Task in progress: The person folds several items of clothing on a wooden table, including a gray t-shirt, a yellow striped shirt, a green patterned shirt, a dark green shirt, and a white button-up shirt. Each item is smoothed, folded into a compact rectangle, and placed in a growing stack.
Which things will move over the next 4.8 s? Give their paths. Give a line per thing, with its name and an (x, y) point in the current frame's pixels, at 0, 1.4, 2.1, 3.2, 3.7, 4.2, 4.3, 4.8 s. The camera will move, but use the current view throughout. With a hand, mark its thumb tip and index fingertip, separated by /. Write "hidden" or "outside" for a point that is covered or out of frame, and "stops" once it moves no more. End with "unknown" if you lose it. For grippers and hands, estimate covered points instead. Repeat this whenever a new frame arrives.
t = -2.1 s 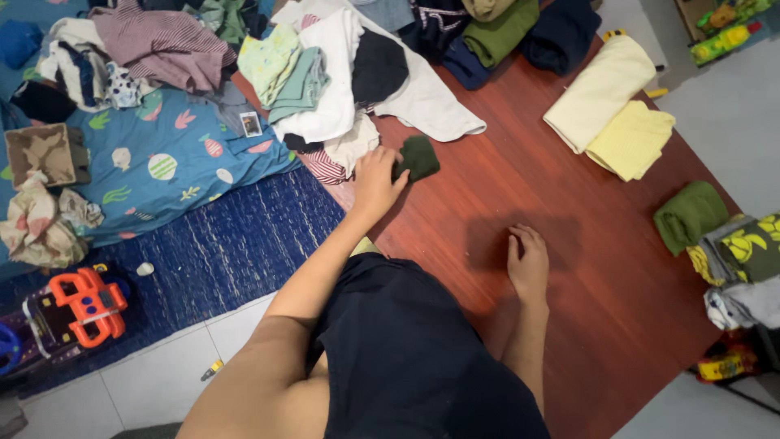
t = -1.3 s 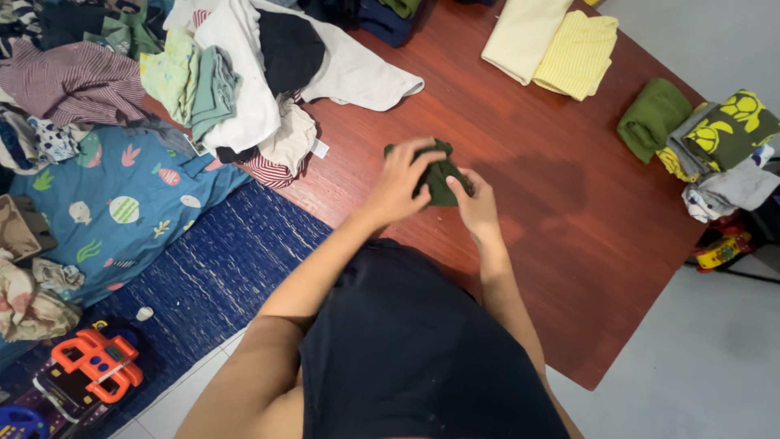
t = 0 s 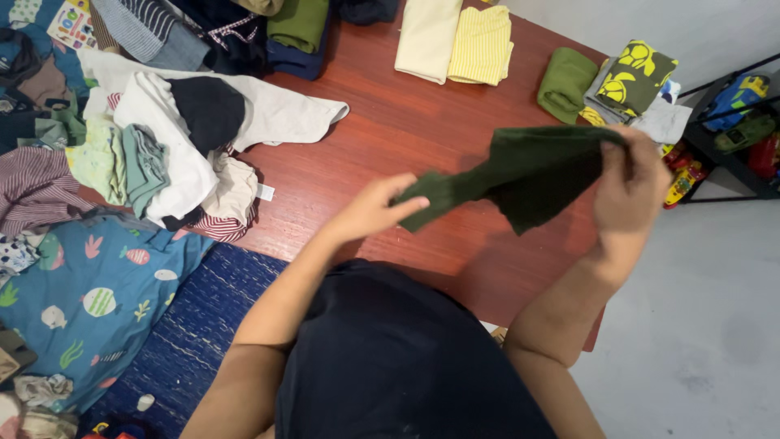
dark green garment: (536, 171) (447, 167) (456, 172) (455, 174) (477, 175) (459, 172) (459, 176) (471, 173)
left hand: (423, 202)/(420, 197) (394, 207)/(392, 194) (416, 140)/(409, 138) (432, 192)/(437, 153) (429, 202)/(430, 163) (428, 196)/(426, 161) (427, 196)/(426, 160) (425, 188)/(420, 157)
right hand: (611, 141)/(610, 132) (496, 222)/(486, 213) (513, 177)/(515, 174) (490, 184)/(508, 188) (524, 164)/(543, 158) (476, 178)/(495, 168) (492, 179)/(512, 175) (487, 182)/(500, 181)

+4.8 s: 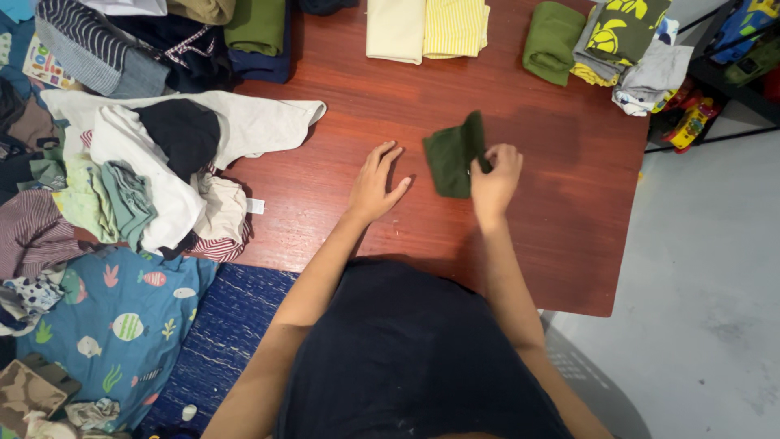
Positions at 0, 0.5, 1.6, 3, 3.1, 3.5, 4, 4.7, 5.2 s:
dark green garment: (456, 156) (445, 150) (663, 37) stops
teal and pale green clothes bundle: (104, 202) (104, 202) (104, 202) (104, 202) (104, 202) (104, 202) (95, 213) (24, 217) (150, 153)
left hand: (408, 180)/(399, 148) (405, 178)/(396, 148) (404, 185)/(400, 157) (376, 156)/(379, 151) (358, 154)/(363, 150) (192, 152)/(162, 128) (112, 179)/(41, 186) (53, 251)/(5, 239) (144, 200)/(137, 177)
right hand: (474, 162)/(488, 160) (447, 171)/(462, 154) (668, 55)/(672, 47) (467, 136)/(463, 133) (464, 131)/(459, 127) (469, 132)/(462, 129) stops

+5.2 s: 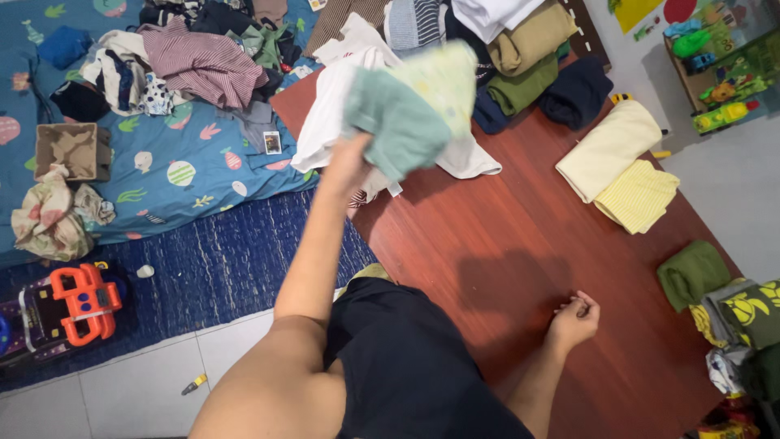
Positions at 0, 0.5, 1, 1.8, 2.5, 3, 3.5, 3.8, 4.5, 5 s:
teal and pale green clothes bundle: (409, 110) (434, 165) stops
white button-up shirt: (329, 116) (350, 102) (367, 70) (688, 340) outside (612, 347) (627, 278) (684, 300) (647, 314) (684, 308)
left hand: (373, 129)/(378, 111) (362, 109)/(339, 88) outside (614, 334)/(655, 305) outside (534, 332)/(551, 310) (533, 209)/(550, 173) (556, 207)/(571, 193) (659, 100)/(671, 118) (766, 102)/outside
right hand: (581, 300)/(578, 293) (578, 304)/(578, 296) (600, 276)/(594, 272) outside/(775, 303) (659, 383)/(656, 366) (766, 368)/(770, 351) (777, 356)/(767, 344) outside (758, 390)/(762, 372) (769, 390)/(773, 361)

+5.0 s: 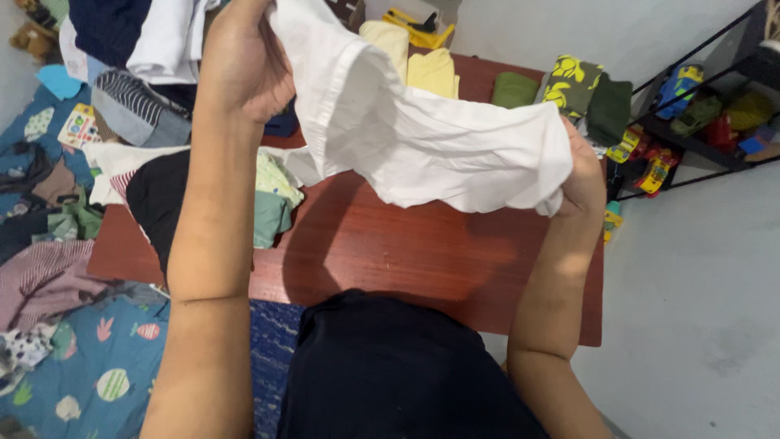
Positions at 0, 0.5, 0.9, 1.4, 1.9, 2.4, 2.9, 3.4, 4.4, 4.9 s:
white button-up shirt: (420, 140) (420, 194) (410, 186) (416, 197) (421, 193) (435, 173) (525, 84) (435, 175) (429, 216) (434, 216)
left hand: outside (320, 62)/(340, 60) (349, 157)/(330, 141) (334, 178)/(323, 173) (326, 162)/(315, 156) unknown
right hand: (550, 132)/(538, 110) (518, 178)/(512, 175) (483, 187)/(496, 183) (520, 177)/(513, 180) (542, 177)/(531, 175) (571, 137)/(562, 132) (658, 167)/(651, 168) (528, 235)/(524, 232) (509, 299)/(511, 299) (516, 184)/(529, 184)

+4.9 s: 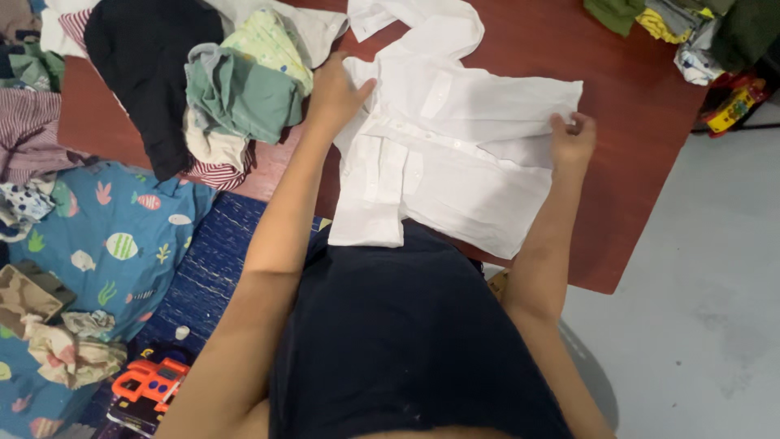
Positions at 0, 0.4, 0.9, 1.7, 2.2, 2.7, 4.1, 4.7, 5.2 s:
white button-up shirt: (448, 144) (444, 113) (432, 111) (432, 124) (434, 121) (434, 114) (422, 113) stops
left hand: (369, 82)/(348, 55) (362, 15)/(354, 1) (348, 132)/(343, 101) (375, 161)/(372, 143) (415, 145)/(418, 132) (437, 154)/(442, 149) (453, 137)/(454, 135) (445, 138)/(447, 132) (444, 136)/(446, 133)
right hand: (555, 117)/(570, 118) (566, 99)/(571, 109) (535, 128)/(548, 127) (570, 106)/(562, 118) (540, 155)/(558, 146) (535, 155)/(557, 138) (458, 138)/(460, 138) stops

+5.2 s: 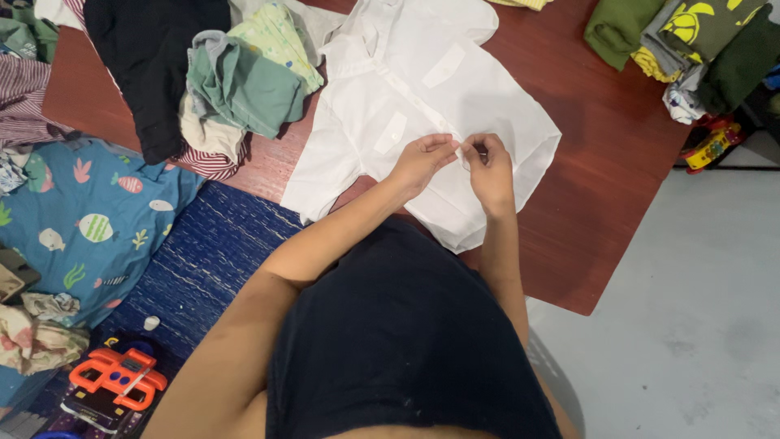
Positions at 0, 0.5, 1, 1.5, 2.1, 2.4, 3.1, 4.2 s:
left hand: (452, 144)/(454, 141) (455, 150)/(453, 146) (449, 149)/(451, 143) (448, 149)/(453, 143) (447, 147)/(449, 141) (447, 147)/(449, 142) (455, 154)/(451, 150) (455, 178)/(457, 176)
right hand: (464, 146)/(465, 145) (460, 148)/(462, 145) (463, 145)/(465, 145) (462, 143)/(464, 144) (457, 144)/(457, 142) (451, 154)/(455, 143) (462, 149)/(460, 150) (482, 166)/(481, 162)

